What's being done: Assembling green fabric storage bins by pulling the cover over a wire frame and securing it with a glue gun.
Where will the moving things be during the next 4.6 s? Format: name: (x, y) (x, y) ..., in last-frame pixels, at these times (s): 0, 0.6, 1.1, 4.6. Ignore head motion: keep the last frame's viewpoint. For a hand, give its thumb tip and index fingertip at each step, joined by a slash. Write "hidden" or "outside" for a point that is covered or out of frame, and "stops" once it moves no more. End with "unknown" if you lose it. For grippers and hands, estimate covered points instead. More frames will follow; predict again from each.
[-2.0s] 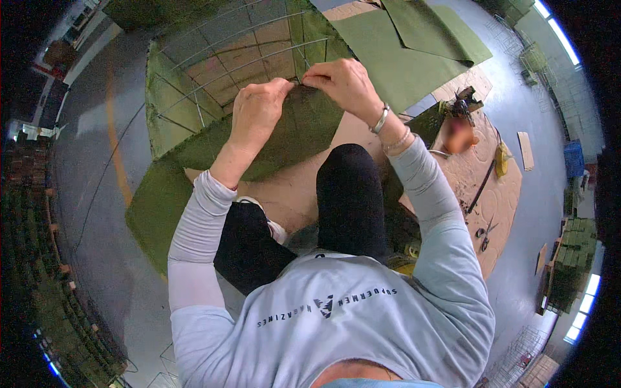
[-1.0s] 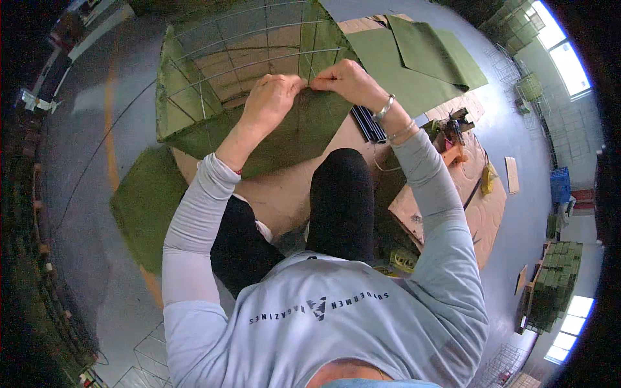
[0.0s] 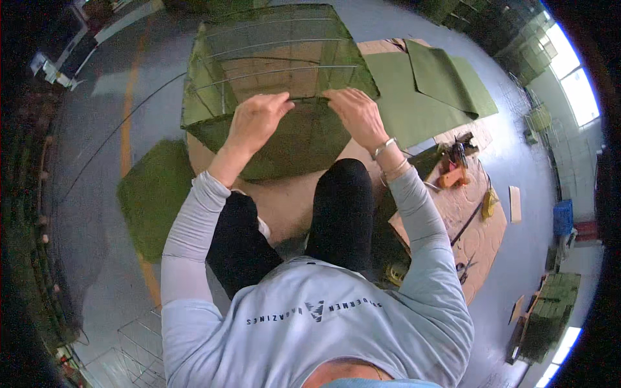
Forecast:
green fabric panel: (153, 197) (153, 197) (153, 197) (177, 196)
left hand: (293, 102)/(286, 95) (252, 63)/(269, 75) (199, 122)/(197, 117) (177, 210)/(176, 210)
right hand: (333, 100)/(332, 91) (319, 86)/(324, 87) (288, 89)/(313, 100) unknown

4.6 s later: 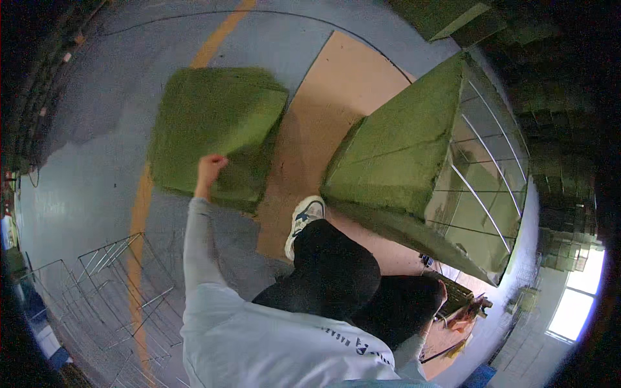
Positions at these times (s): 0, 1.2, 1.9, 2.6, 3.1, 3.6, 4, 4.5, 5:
green fabric panel: (228, 136) (229, 140) (256, 128) (275, 154) (294, 158) (292, 164) (292, 161) (287, 124) (252, 111)
orange glue gun: (466, 316) (466, 316) (454, 314) (461, 300) (491, 296) (496, 272) (476, 297) (489, 271) (490, 260)
left hand: (223, 160)/(221, 159) (423, 27)/(407, 3) (396, 68)/(368, 55) (425, 101)/(403, 87) (411, 103)/(393, 92) (395, 98)/(370, 86) (413, 106)/(377, 96) (402, 71)/(385, 62) (409, 71)/(412, 69)

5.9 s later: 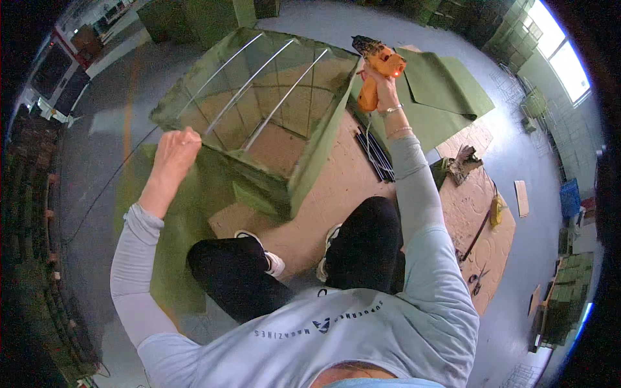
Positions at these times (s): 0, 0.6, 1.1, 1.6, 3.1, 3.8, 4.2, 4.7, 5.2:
green fabric-covered wire bin: (267, 116) (266, 125) (269, 120) (270, 130) (280, 137) (275, 132) stops
green fabric panel: (184, 218) (178, 233) (220, 205) (231, 211) (202, 234) (201, 228) (202, 234) stops
orange glue gun: (378, 66) (349, 176) (397, 104) (402, 189) stops
left hand: (187, 141)/(187, 144) (207, 175)/(207, 176) (273, 160)/(266, 164) (176, 185)/(173, 169) (206, 177)/(200, 175) (197, 184)/(192, 179) stops
right hand: (366, 70)/(366, 64) (326, 193)/(337, 181) (382, 115)/(395, 106) (388, 199)/(387, 190) (387, 194)/(388, 188) stops

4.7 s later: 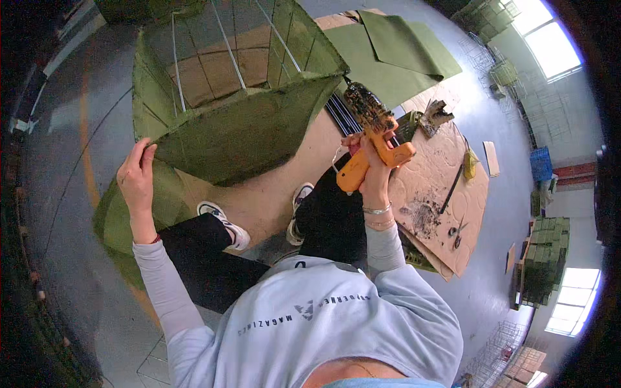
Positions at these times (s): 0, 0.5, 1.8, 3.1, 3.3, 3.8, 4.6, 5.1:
orange glue gun: (374, 131) (376, 128) (363, 131) (337, 136) (330, 136) (312, 144) (336, 137) (336, 138)
right hand: (361, 139)/(362, 134) (364, 135)/(363, 130) (349, 142)/(348, 137) (323, 151)/(322, 151) (317, 151)/(316, 150) (298, 162)/(298, 155) (322, 154)/(322, 149) (320, 154)/(321, 149)

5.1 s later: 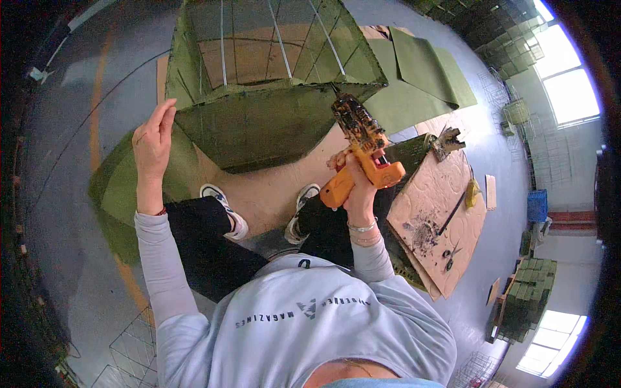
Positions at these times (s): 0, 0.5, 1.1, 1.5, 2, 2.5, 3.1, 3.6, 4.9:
green fabric-covered wire bin: (272, 82) (273, 82) (270, 81) (271, 82) (270, 83) (266, 82) (262, 80) stops
orange glue gun: (364, 145) (337, 145) (329, 146) (321, 145) (302, 147) (287, 147) (276, 146) (263, 147) (259, 145)
left hand: (172, 111)/(171, 103) (173, 109)/(172, 100) (173, 110)/(173, 98) (173, 109)/(172, 96) (172, 110)/(170, 95) (170, 107)/(171, 91) stops
right hand: (346, 157)/(347, 153) (323, 159)/(323, 157) (312, 164)/(315, 157) (304, 162)/(306, 159) (288, 165)/(289, 159) (274, 168)/(274, 165) (264, 167)/(264, 160) (251, 169)/(253, 164) (247, 169)/(249, 162)

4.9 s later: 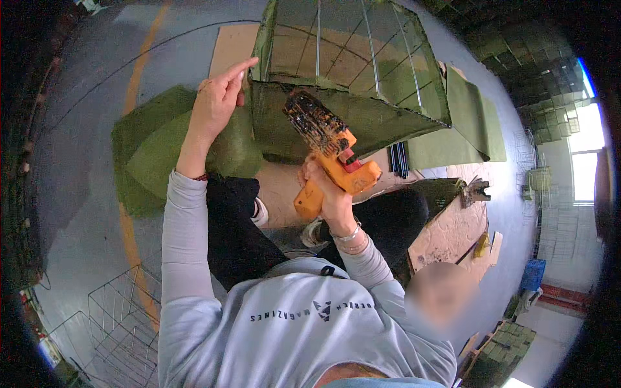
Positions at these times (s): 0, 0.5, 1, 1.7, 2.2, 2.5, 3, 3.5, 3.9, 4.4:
green fabric panel: (221, 147) (224, 147) (224, 147) (225, 146) (226, 146) (227, 145) (228, 144) (229, 143) stops
orange glue gun: (328, 145) (346, 152) (360, 157) (357, 156) (348, 155) (367, 161) (385, 168) (381, 166) (378, 165) (392, 172)
right hand: (310, 164)/(312, 158) (328, 168)/(332, 159) (341, 171)/(344, 164) (338, 169)/(337, 166) (331, 170)/(331, 167) (347, 171)/(349, 166) (364, 178)/(365, 173) (359, 175)/(362, 171) (357, 174)/(358, 171) (372, 178)/(373, 175)

